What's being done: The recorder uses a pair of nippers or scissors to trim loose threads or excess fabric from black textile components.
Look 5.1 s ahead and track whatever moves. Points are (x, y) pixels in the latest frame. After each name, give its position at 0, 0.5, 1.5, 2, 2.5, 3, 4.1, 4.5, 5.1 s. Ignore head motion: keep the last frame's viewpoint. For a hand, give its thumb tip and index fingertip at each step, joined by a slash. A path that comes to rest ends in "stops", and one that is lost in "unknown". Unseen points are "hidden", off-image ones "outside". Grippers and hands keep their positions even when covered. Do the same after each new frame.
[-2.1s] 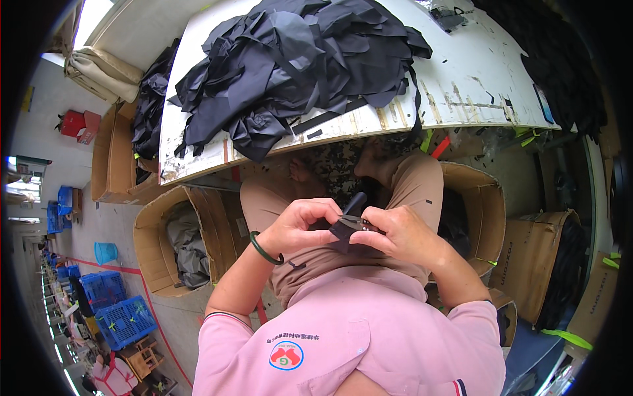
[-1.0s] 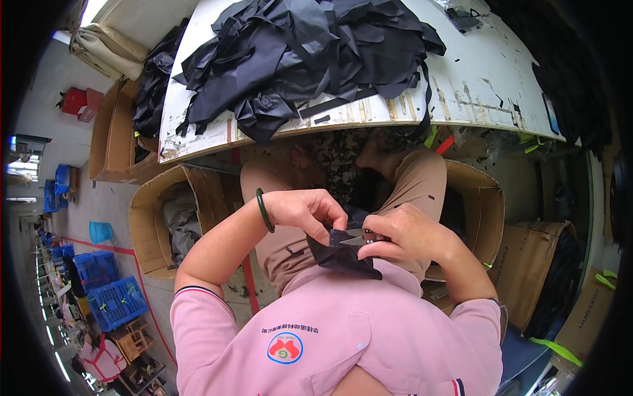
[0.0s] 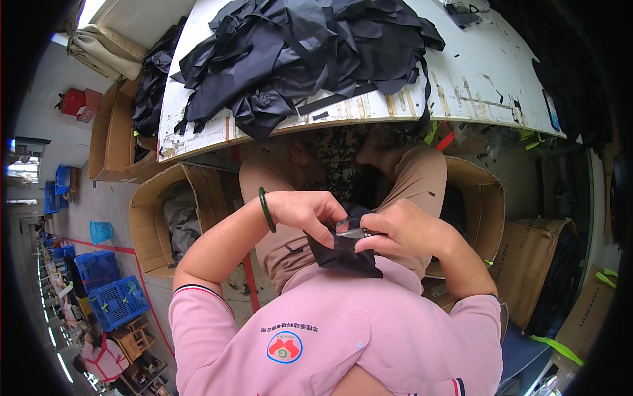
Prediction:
small metal thread snips: (358, 234) (364, 203) (370, 195) (517, 210) (464, 170) (380, 125) (436, 135) (360, 233) (425, 151)
black fabric piece: (344, 253) (345, 203) (347, 205) (423, 202) (450, 235) hidden hidden hidden hidden
black fabric piece: hidden hidden hidden (248, 62) (256, 53) (293, 108) (381, 139) (337, 176) (362, 160)
left hand: (333, 247)/(340, 246) (346, 203)/(351, 195) (348, 206)/(353, 199) (265, 87)/(250, 77) (234, 68)/(232, 72) (325, 161)/(322, 156) (343, 159)/(341, 138) (325, 147)/(322, 137) (333, 178)/(336, 151)
right hand: (361, 252)/(378, 234) (359, 224)/(380, 211) (362, 216)/(381, 206) (510, 207)/(510, 211) (494, 245)/(493, 247) (370, 128)/(367, 118) (402, 140)/(408, 136) (368, 216)/(350, 214) (402, 154)/(408, 159)

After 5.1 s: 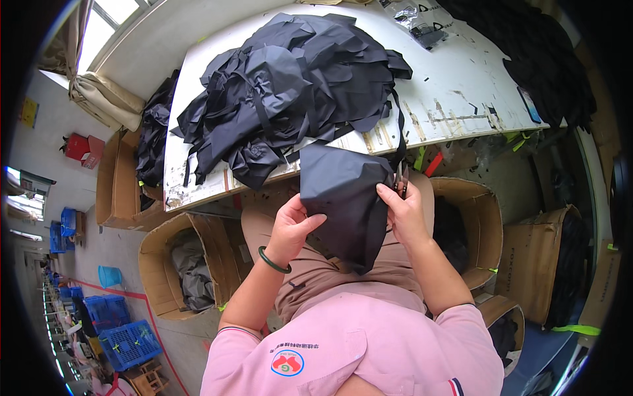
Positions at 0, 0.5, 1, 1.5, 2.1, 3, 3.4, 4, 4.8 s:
small metal thread snips: (401, 180) (424, 187) (367, 212) (367, 209) (357, 200) (342, 227) (342, 224) (344, 226) (354, 235)
black fabric piece: (343, 198) (345, 200) (356, 218) (347, 236) (352, 232) (325, 196) (326, 202) (332, 205) (345, 244)
left hand: (321, 217)/(321, 193) (315, 211)/(303, 181) (329, 221)/(330, 207) (333, 220)/(334, 208) (329, 233)/(331, 226) (321, 217)/(317, 213) (329, 227)/(326, 221) (331, 232)/(329, 226) (329, 249)/(332, 241)
right hand: (380, 186)/(386, 190) (398, 181)/(404, 164) (349, 215)/(352, 206) (349, 223)/(353, 218) (341, 222)/(345, 215) (336, 239)/(347, 246) (327, 240)/(345, 236) (335, 236)/(344, 236) (349, 251)/(366, 242)

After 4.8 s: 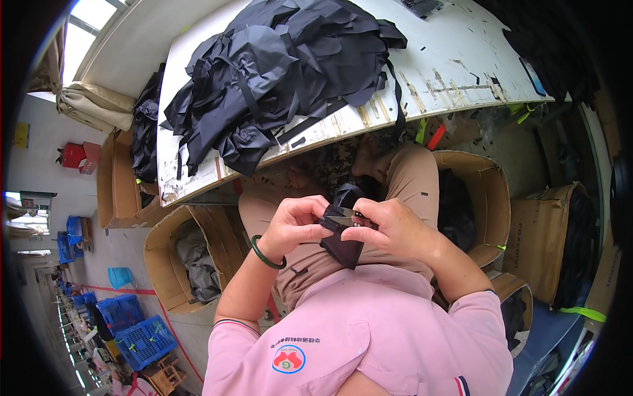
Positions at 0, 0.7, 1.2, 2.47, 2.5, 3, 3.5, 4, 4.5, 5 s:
small metal thread snips: (352, 218) (358, 233) (360, 240) (360, 226) (359, 225) (358, 218) (356, 219) (422, 200) (513, 248) (386, 141)
black fabric piece: (342, 230) (335, 254) (332, 259) (338, 243) (340, 240) (343, 221) (344, 224) (373, 220) (463, 216) hidden
black fabric piece: (258, 59) (258, 59) (258, 59) (258, 59) (258, 59) (258, 59) (258, 59) (258, 59) (259, 73) (262, 122)
left hand: (327, 234)/(329, 226) (322, 250)/(327, 243) (322, 257)/(328, 253) (334, 229)/(336, 223) (334, 227)/(336, 220) (337, 221)/(340, 215) (340, 224)/(342, 218) (346, 207)/(348, 187) (227, 121)/(221, 118) (299, 183)/(297, 186)
right hand: (347, 236)/(366, 225) (357, 252)/(374, 238) (364, 260)/(378, 241) (359, 254)/(374, 237) (357, 250)/(373, 233) (352, 240)/(371, 225) (353, 235)/(373, 224) (413, 206)/(421, 203) (511, 240)/(511, 245) (380, 142)/(371, 143)

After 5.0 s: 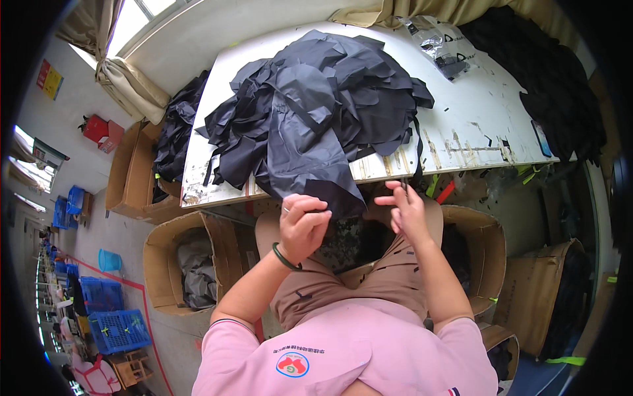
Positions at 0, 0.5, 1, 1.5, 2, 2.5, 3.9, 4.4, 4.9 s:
small metal thread snips: (405, 190) (368, 232) (395, 229) (427, 226) (404, 225) (416, 238) (382, 233) (393, 216) (356, 245)
black fabric piece: (307, 153) (329, 202) (349, 215) (355, 226) (351, 226) (359, 217) (358, 256) (351, 245) (343, 236)
left hand: (327, 213)/(327, 215) (300, 195)/(288, 180) (349, 197)/(352, 185) (344, 240)/(349, 220) (341, 238)/(346, 223) (341, 242)/(321, 197) (352, 256)/(358, 247) (345, 242)/(345, 238) (343, 242)/(342, 237)
right hand: (400, 190)/(391, 190) (352, 246)/(351, 230) (402, 249)/(413, 215) (402, 233)/(407, 213) (387, 225)/(398, 201) (395, 232)/(403, 212) (363, 239)/(371, 235) (377, 222)/(385, 215) (349, 257)/(355, 259)

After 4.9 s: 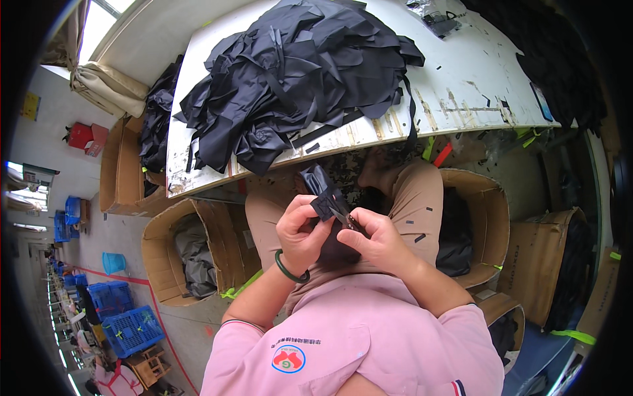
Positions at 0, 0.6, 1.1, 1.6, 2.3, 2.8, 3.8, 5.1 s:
small metal thread snips: (347, 220) (349, 220) (349, 218) (361, 217) (361, 231) (370, 245) (361, 261) (365, 230)
black fabric piece: (329, 213) (330, 212) (328, 210) (339, 224) (346, 243) (353, 263) (348, 278) (353, 222)
left hand: (332, 218)/(330, 212) (334, 220)/(332, 214) (335, 224)/(332, 217) (337, 230)/(339, 225) (341, 249)/(343, 243) (333, 261)/(337, 258) (336, 276)/(337, 272) (348, 236)/(355, 229)
right hand: (340, 234)/(347, 235) (336, 237)/(353, 234) (338, 234)/(355, 229) (349, 231)/(364, 228) (360, 249)/(378, 235) (371, 264)/(387, 248) (364, 277)/(379, 258) (360, 249)/(379, 234)

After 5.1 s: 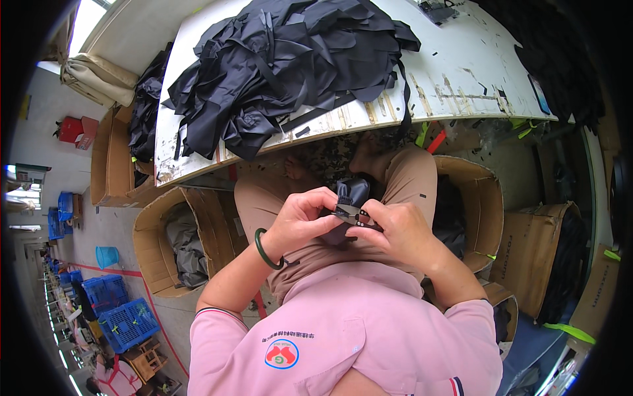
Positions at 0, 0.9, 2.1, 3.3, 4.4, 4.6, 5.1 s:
small metal thread snips: (357, 216) (358, 218) hidden (352, 202) (435, 146) (373, 195) (365, 184)
black fabric piece: (345, 208) (345, 210) (452, 225) hidden hidden hidden hidden
black fabric piece: hidden hidden (215, 110) (311, 197) (352, 166) (346, 179) (346, 191)
left hand: (339, 223)/(346, 215) (339, 224)/(346, 217) (214, 122)/(208, 122) (354, 250)/(354, 236) (322, 185)/(323, 170) (330, 190)/(332, 177) (328, 199)/(331, 182)
right hand: (352, 236)/(372, 221) (356, 235)/(375, 222) (507, 237)/(509, 239) (339, 215)/(336, 201) (412, 141)/(424, 123) (356, 188)/(363, 156) (351, 195)/(357, 182)

